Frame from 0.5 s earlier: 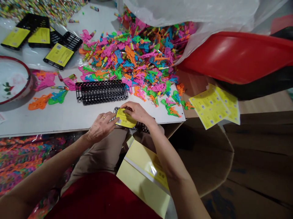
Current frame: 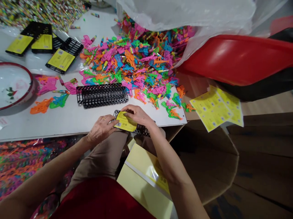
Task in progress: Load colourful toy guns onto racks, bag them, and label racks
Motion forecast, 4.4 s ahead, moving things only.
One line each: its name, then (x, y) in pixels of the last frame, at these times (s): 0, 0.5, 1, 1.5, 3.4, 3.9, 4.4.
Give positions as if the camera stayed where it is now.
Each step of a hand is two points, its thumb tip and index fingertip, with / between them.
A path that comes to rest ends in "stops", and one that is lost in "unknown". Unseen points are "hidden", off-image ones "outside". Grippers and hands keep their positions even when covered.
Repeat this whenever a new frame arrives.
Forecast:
pale yellow sticker backing sheet: (146, 181) (146, 181) (146, 181) (146, 181) (160, 181) (163, 198) outside
yellow printed label: (160, 178) (160, 178) (160, 178) (160, 178) (172, 191) (178, 208) outside
right hand: (126, 114)/(121, 113) (125, 115)/(121, 113) (125, 115)/(120, 112) (110, 137)/(114, 118) (160, 173)/(160, 164) (163, 177)/(163, 168) (169, 187)/(164, 181)

